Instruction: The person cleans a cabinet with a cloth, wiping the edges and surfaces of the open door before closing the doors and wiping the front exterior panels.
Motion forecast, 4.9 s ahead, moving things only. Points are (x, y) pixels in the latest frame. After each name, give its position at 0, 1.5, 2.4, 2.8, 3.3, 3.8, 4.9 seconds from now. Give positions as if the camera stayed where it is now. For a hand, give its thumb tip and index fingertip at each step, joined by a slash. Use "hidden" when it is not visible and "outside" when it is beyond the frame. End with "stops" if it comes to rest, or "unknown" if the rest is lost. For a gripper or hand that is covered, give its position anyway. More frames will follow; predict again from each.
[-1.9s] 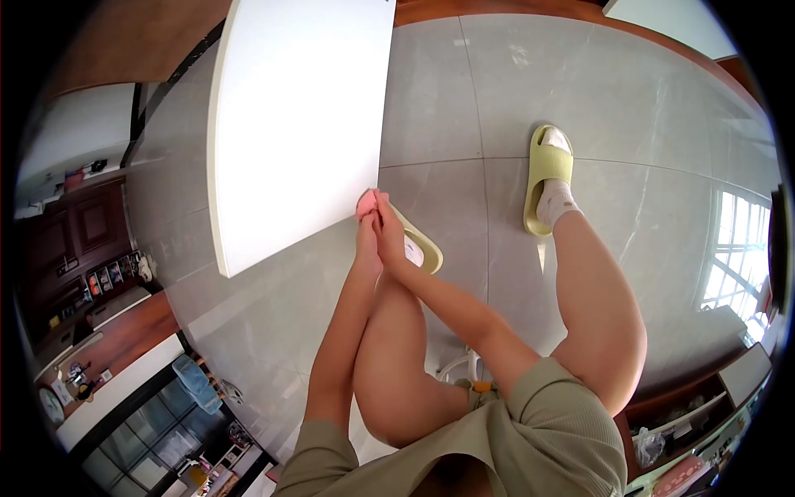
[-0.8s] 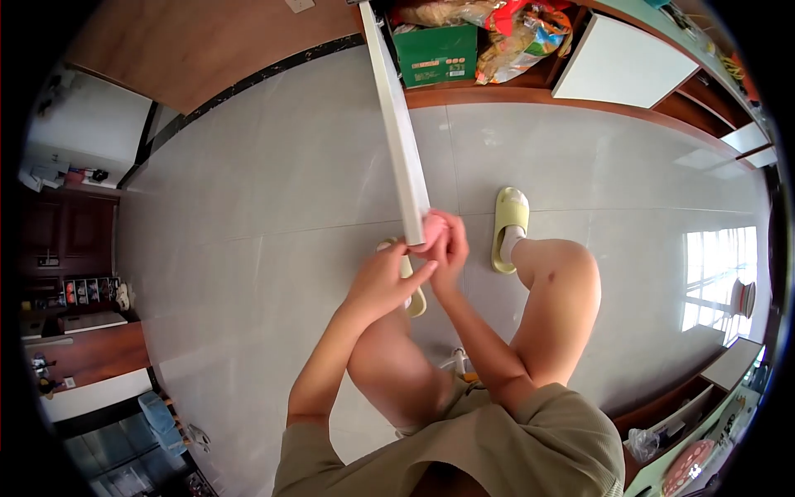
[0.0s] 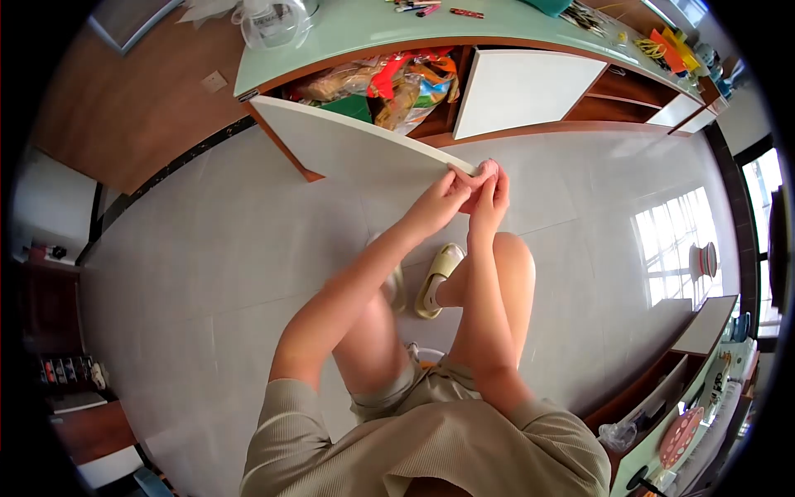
pink cloth: (482, 175) (528, 55) (512, 49) (525, 98) (559, 106) (528, 83) (562, 53)
white cabinet door: (360, 158) (380, 102) (387, 100) stops
white cabinet door: (524, 89) (524, 89) (537, 101) (549, 107) (559, 110) (550, 99) (553, 87)
left hand: (468, 186)/(475, 178) (481, 81)/(474, 63) (502, 84)/(483, 61) (521, 109)/(509, 96) (552, 124)/(543, 99) (525, 98)/(520, 70) (561, 80)/(559, 55)
right hand: (492, 177)/(489, 163) (537, 61)/(533, 48) (515, 62)/(511, 51) (523, 97)/(521, 86) (563, 111)/(560, 101) (530, 88)/(529, 77) (558, 69)/(557, 60)

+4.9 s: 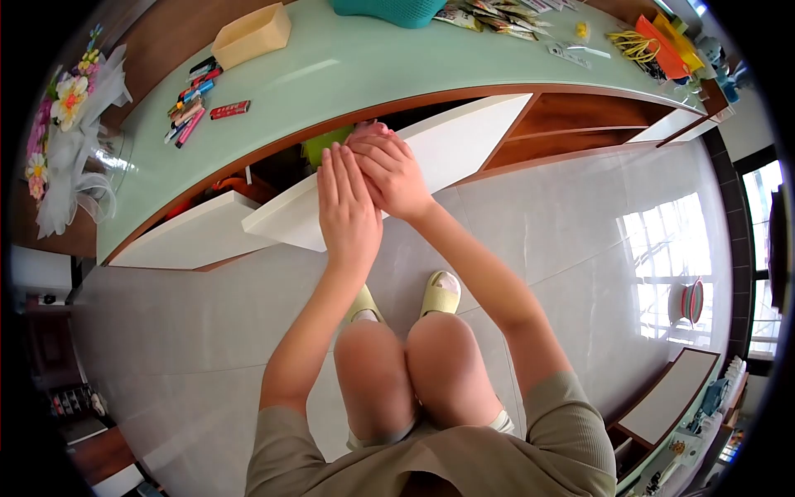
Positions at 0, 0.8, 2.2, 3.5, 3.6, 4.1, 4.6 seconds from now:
pink cloth: (369, 132) (438, 116) (511, 113) (507, 94) (483, 90) (441, 101) (315, 137)
white cabinet door: (404, 164) (371, 167) stops
left hand: (366, 190)/(348, 148) (418, 153)/(425, 116) (477, 172)/(501, 148) (464, 137)/(486, 117) (443, 150)/(462, 124) (425, 162)/(438, 134) (342, 183)/(348, 166)
right hand: (357, 171)/(353, 155) (435, 140)/(431, 130) (543, 112)/(538, 112) (511, 97)/(518, 90) (487, 95)/(492, 87) (442, 106)/(447, 99) (324, 140)/(321, 132)

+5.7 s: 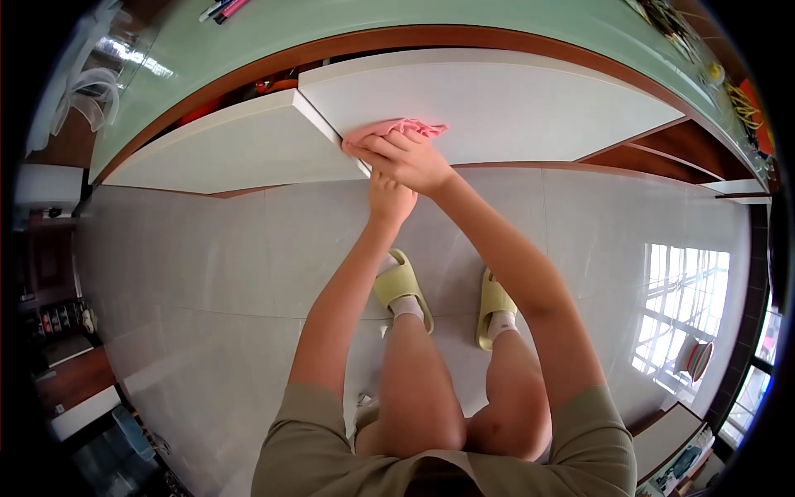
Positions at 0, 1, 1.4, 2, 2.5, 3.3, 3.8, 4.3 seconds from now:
pink cloth: (393, 129) (434, 90) (468, 121) (553, 86) (524, 140) (539, 144) (617, 98) (560, 147)
left hand: (414, 171)/(411, 151) (457, 153)/(456, 128) (453, 165)/(459, 143) (512, 141)/(526, 116) (481, 165)/(496, 153) (504, 169)/(525, 154) (560, 149)/(585, 126) (543, 145)/(547, 140)
right hand: (381, 157)/(348, 145) (422, 118)/(393, 106) (459, 141)/(441, 130) (541, 100)/(550, 85) (522, 148)/(534, 138) (542, 150)/(551, 142) (618, 110)/(635, 101) (565, 151)/(570, 146)

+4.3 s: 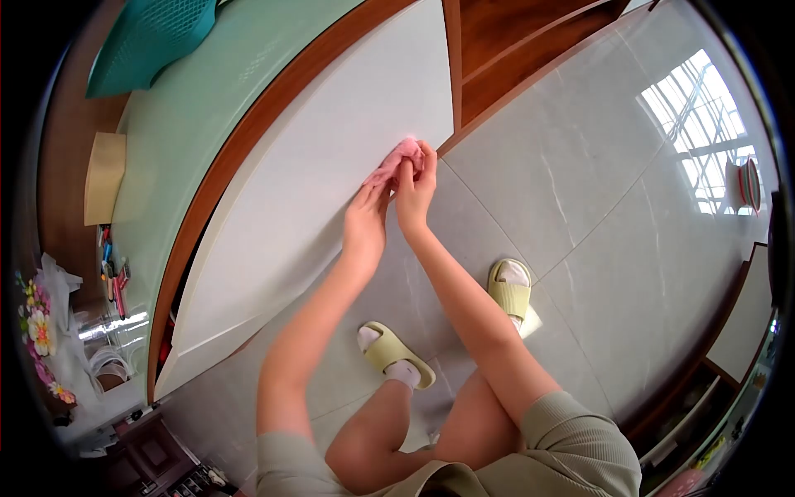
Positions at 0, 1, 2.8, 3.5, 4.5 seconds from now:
pink cloth: (397, 159) (416, 131) (395, 118) (427, 160) (315, 219)
left hand: (368, 185)/(378, 167) (377, 156)/(398, 147) (380, 200)/(389, 161) (392, 176)/(411, 167) (327, 252)/(327, 225)
right hand: (405, 159)/(409, 145) (426, 131)/(429, 116) (405, 122)/(415, 101) (433, 158)/(438, 150) (318, 225)/(320, 210)

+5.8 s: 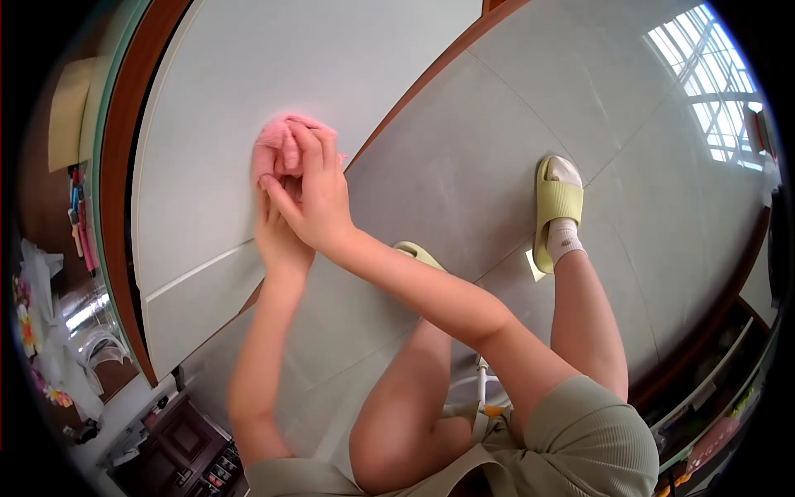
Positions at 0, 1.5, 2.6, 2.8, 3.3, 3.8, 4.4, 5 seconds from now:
pink cloth: (283, 145) (318, 200) (418, 90) (434, 72) (486, 28) (489, 14) outside hidden
left hand: (308, 195)/(302, 166) (306, 241)/(310, 214) (382, 137)/(397, 113) (405, 111)/(414, 91) (465, 45)/(469, 28) (464, 49)/(470, 28) outside outside
right hand: (274, 176)/(294, 122) (317, 203)/(327, 191) (425, 82)/(408, 86) (447, 64)/(431, 66) (493, 26)/(485, 21) (496, 13)/(494, 8) outside unknown

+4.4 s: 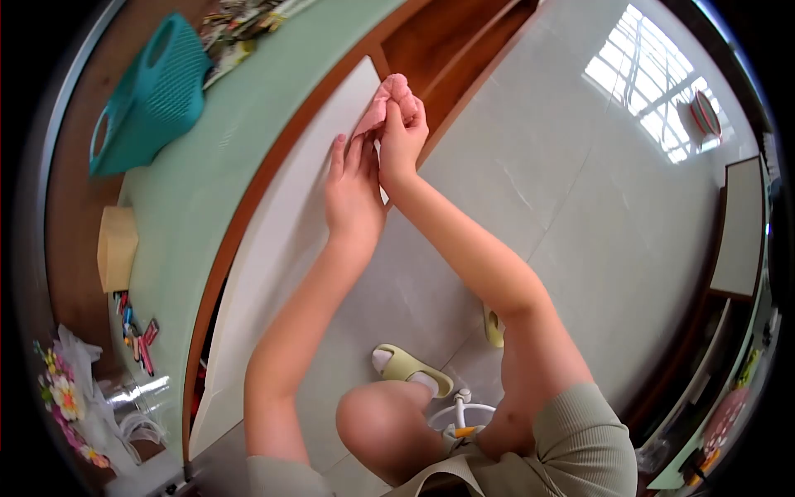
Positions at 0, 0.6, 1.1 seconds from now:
pink cloth: (388, 102) (281, 133) (204, 296)
left hand: (361, 178)/(371, 137) (279, 233)/(279, 178) (237, 341)/(225, 306)
right hand: (392, 101)/(391, 92) (286, 140)/(286, 117) (210, 296)/(204, 278)

